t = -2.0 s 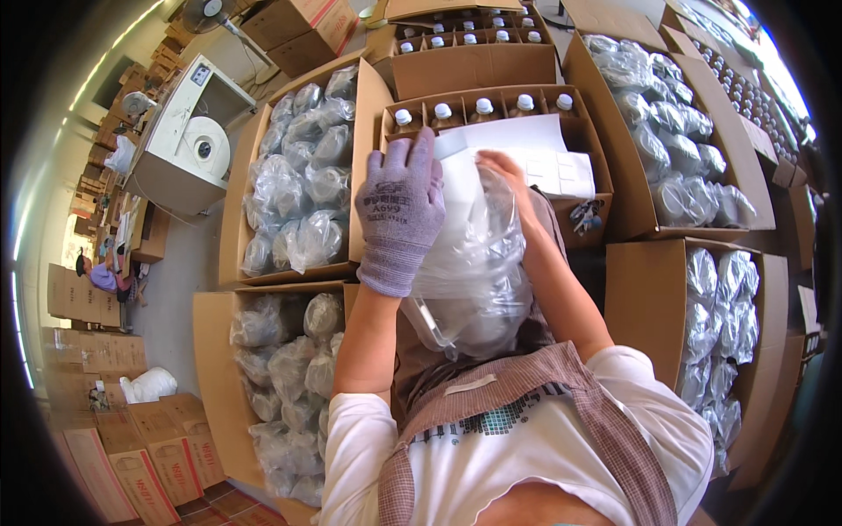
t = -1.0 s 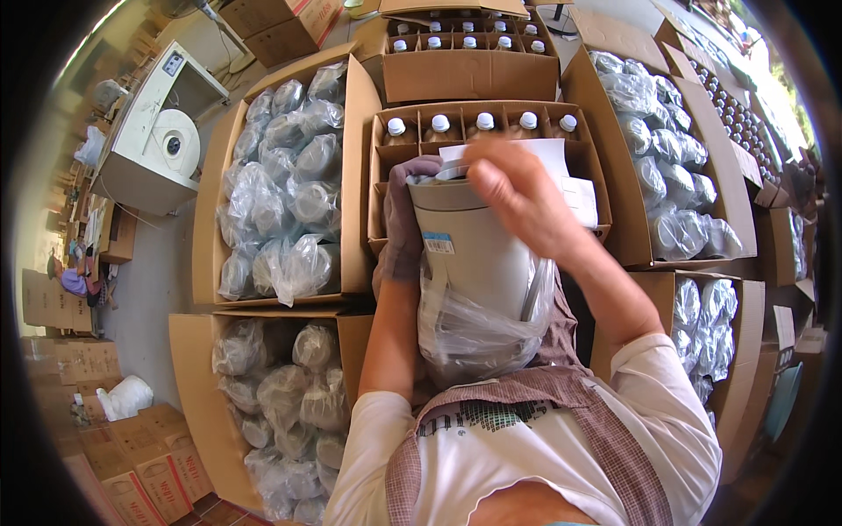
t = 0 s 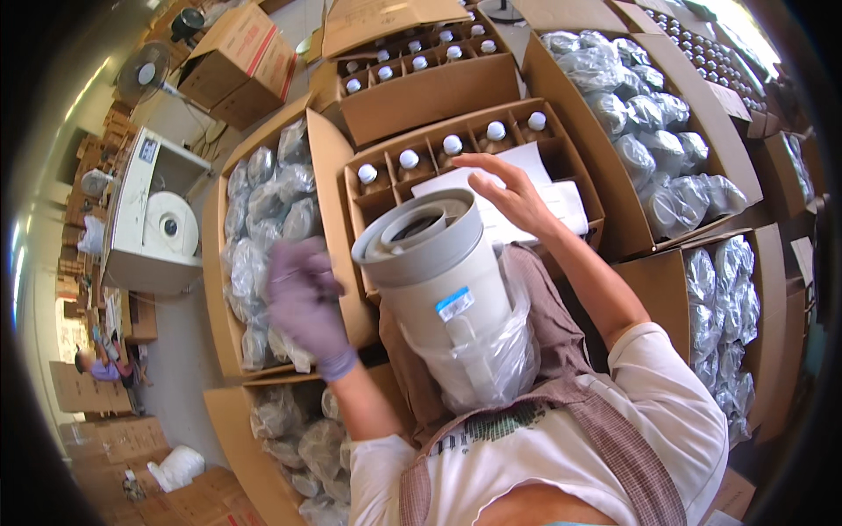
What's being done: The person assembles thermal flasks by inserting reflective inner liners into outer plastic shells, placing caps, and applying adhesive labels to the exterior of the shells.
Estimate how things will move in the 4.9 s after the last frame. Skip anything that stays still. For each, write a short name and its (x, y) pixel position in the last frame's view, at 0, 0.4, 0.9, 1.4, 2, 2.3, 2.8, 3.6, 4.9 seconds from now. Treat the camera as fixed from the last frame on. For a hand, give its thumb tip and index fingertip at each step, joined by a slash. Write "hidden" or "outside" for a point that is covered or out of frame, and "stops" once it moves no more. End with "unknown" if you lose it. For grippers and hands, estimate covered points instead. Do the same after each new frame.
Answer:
beige plastic flask shell: (454, 309) (446, 298) (455, 293) (466, 309) (465, 307) (470, 303) (472, 298) (458, 309) (431, 326)
clear plastic bag: (484, 358) (478, 343) (475, 344) (481, 354) (483, 350) (487, 348) (490, 346) (478, 356) (458, 373)
grey threaded flask cap: (420, 237) (398, 182) (526, 121) (512, 125) stops
blue and white barcode sticker: (455, 304) (436, 291) (452, 288) (476, 265) (492, 263) (501, 263) (514, 261) hidden hidden
left hand: (301, 269)/(325, 225) (312, 191)/(335, 172) (358, 228)/(409, 240) (372, 221)/(411, 233) (376, 217)/(417, 231) (378, 219)/(416, 232) (380, 218)/(418, 234) (370, 237)/(388, 227) (335, 266)/(378, 252)
right hand: (468, 178)/(453, 166) (444, 145)/(414, 141) (548, 113)/(546, 121) (473, 288)/(441, 290) (487, 286)/(470, 284) (492, 280)/(480, 281) (500, 278)/(491, 283) (544, 210)/(551, 198) (390, 310)/(374, 281)

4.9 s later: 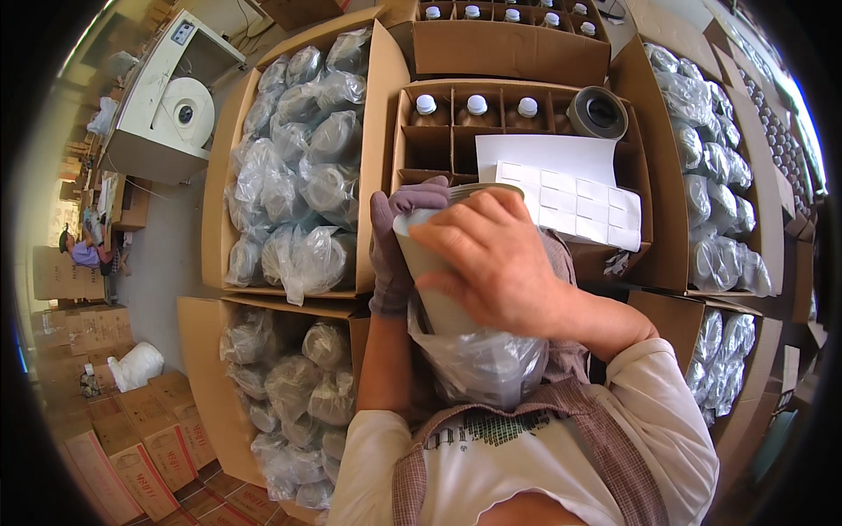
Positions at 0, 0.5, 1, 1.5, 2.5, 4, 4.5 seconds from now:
beige plastic flask shell: (471, 302) (454, 312) (450, 283) (465, 277) (490, 276) (514, 305) (519, 303)
clear plastic bag: (482, 362) (494, 379) (479, 357) (484, 361) (499, 344) (509, 363) (515, 362)
reflective glass flask liner: (421, 207) (421, 207) (421, 207) (422, 217) (444, 83) (510, 225) (521, 239)
left hand: (376, 199)/(432, 198) (347, 302)/(394, 286) (356, 234)/(397, 250) (373, 228)/(414, 249) (379, 109)/(452, 77) (445, 156)/(525, 162) (465, 194)/(520, 191)
right hand: (442, 278)/(434, 237) (436, 171)/(430, 156) (412, 126)/(412, 112) (413, 217)/(412, 209) (480, 41)/outside (527, 263)/(502, 204) (556, 276)/(497, 224)

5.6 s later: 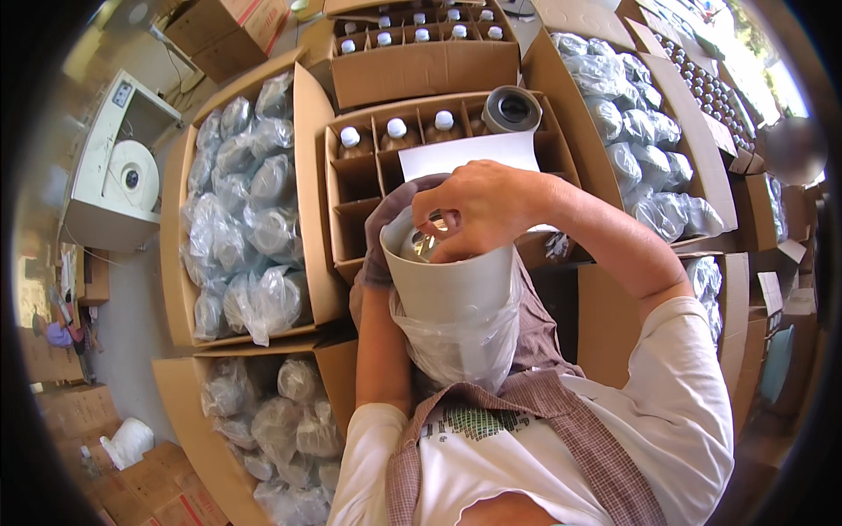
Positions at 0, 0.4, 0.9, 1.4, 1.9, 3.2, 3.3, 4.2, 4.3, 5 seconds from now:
beige plastic flask shell: (454, 300) (449, 275) (470, 274) (457, 279) (457, 279) (457, 279) (457, 279) (457, 279) (461, 277) (440, 287)
clear plastic bag: (458, 345) (464, 334) (482, 333) (475, 338) (475, 338) (475, 338) (475, 338) (475, 338) (475, 338) (461, 347)
grey threaded flask cap: (512, 110) (513, 107) (484, 79) (405, 73) (385, 46) (432, 182) (432, 182) (436, 183) (447, 180) (410, 199)
reflective glass flask liner: (432, 239) (436, 223) (460, 219) (447, 209) (447, 209) hidden hidden hidden hidden hidden
left hand: (392, 184)/(439, 181) (371, 188)/(409, 212) (392, 176)/(423, 163) (385, 120)/(386, 61) (422, 103)/(378, 44) (401, 230)/(400, 170) (400, 233)/(400, 171) (353, 147)/(364, 146) (342, 174)/(390, 155) (324, 179)/(379, 169)
right hand: (438, 258)/(439, 222) (523, 100)/(536, 92) (487, 94)/(499, 59) (413, 72)/(410, 63) (392, 66)/(407, 38) (500, 175)/(446, 161) (500, 176)/(446, 161) (501, 162)/(472, 129) (492, 143)/(457, 139) (472, 211)/(437, 168)

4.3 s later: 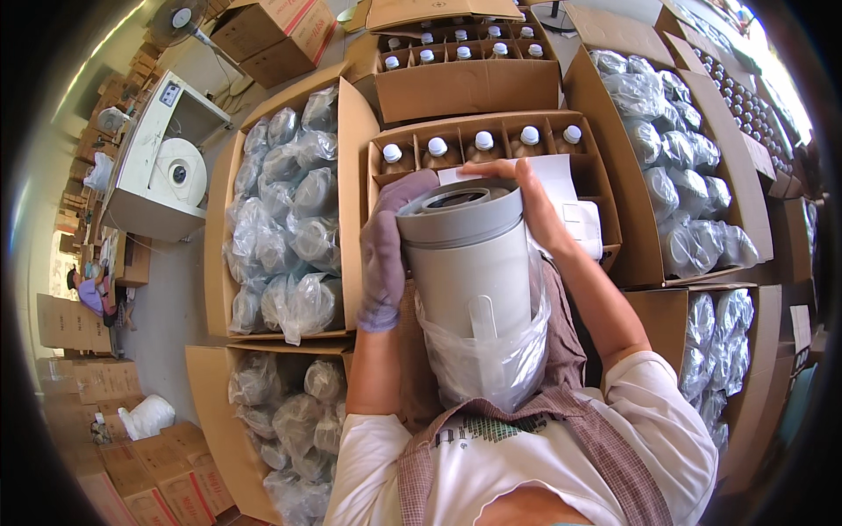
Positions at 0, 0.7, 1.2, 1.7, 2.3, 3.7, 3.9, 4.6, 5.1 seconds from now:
beige plastic flask shell: (476, 302) (459, 310) (471, 302) (452, 306) (464, 313) (450, 296) stops
clear plastic bag: (485, 362) (475, 368) (482, 362) (467, 357) (483, 369) (476, 377) stops
grey threaded flask cap: (460, 212) (426, 229) (452, 214) (426, 228) (450, 241) (429, 216) stops
white sheet of barcode labels: (559, 210) (559, 210) (559, 210) (559, 210) (559, 210) (485, 154) (478, 169) (479, 160) (479, 170)
left hand: (366, 201)/(415, 182) (352, 203)/(406, 195) (363, 203)/(410, 179) (388, 222)/(417, 217) (377, 215)/(400, 196) (414, 148)/(418, 155) (414, 144)/(423, 151) (404, 141)/(420, 151) (410, 158)/(415, 150)
right hand: (507, 174)/(478, 168) (482, 243)/(455, 198) (499, 168)/(463, 179) (449, 215)/(440, 220) (421, 237)/(437, 233) (430, 167)/(422, 145) (430, 167)/(422, 151) (426, 165)/(423, 154) (425, 167)/(424, 158)

